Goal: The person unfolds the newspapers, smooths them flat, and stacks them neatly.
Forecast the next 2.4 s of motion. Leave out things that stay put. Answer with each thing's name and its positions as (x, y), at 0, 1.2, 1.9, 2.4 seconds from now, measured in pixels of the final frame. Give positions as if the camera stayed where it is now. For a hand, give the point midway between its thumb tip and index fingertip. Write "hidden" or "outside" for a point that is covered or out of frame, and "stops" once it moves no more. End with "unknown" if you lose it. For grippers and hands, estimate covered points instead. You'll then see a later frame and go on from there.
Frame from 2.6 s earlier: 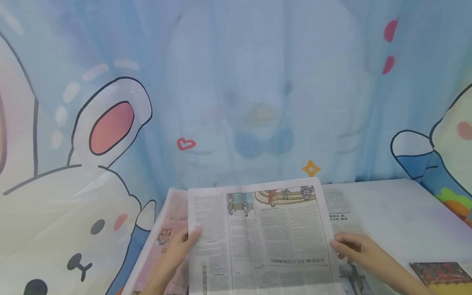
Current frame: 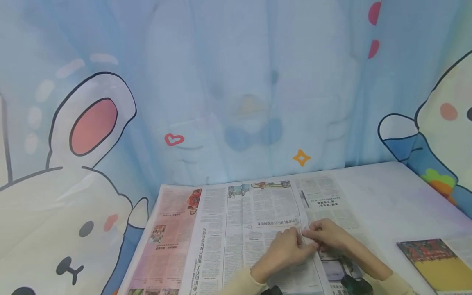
newspaper with cartoon illustration: (252, 242) (252, 242) (257, 244) (271, 242)
left hand: (318, 241) (304, 237) (286, 226) (245, 212)
right hand: (316, 233) (317, 224) (314, 230) (335, 227)

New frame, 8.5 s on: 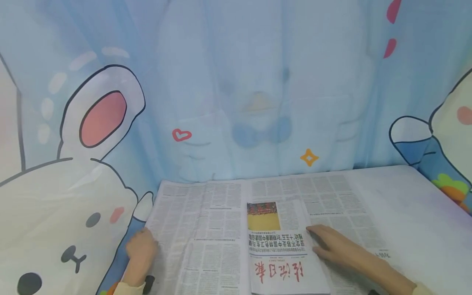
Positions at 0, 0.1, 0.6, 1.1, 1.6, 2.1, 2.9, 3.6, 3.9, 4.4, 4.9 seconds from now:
newspaper with red and yellow cover photo: (284, 246) (284, 246) (284, 246) (283, 245) (282, 245) (280, 243) (256, 244) stops
right hand: (319, 235) (323, 238) (326, 244) stops

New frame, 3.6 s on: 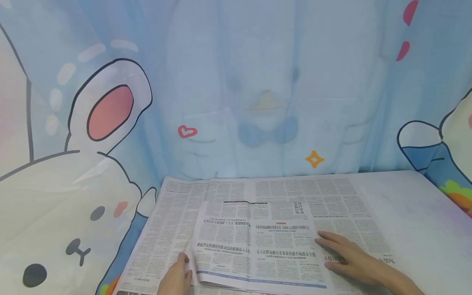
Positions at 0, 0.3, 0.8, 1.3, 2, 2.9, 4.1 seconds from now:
left hand: (205, 266) (208, 267) (216, 262) (220, 261) (221, 244) (233, 251) (223, 214)
right hand: (328, 248) (328, 247) (328, 248) (329, 248) (328, 247) (328, 248) (335, 240)

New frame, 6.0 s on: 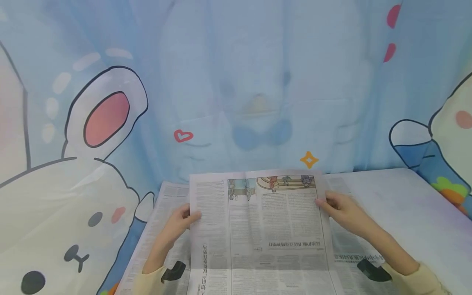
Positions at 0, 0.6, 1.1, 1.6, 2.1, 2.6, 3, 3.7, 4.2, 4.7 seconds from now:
left hand: (216, 210) (211, 259) (211, 242) (222, 234) (311, 253) (324, 254) (318, 254) (313, 243) (282, 229) (231, 222)
right hand: (323, 201) (336, 254) (328, 237) (326, 239) (327, 242) (322, 241) (322, 239) (321, 241) (328, 241) (344, 237)

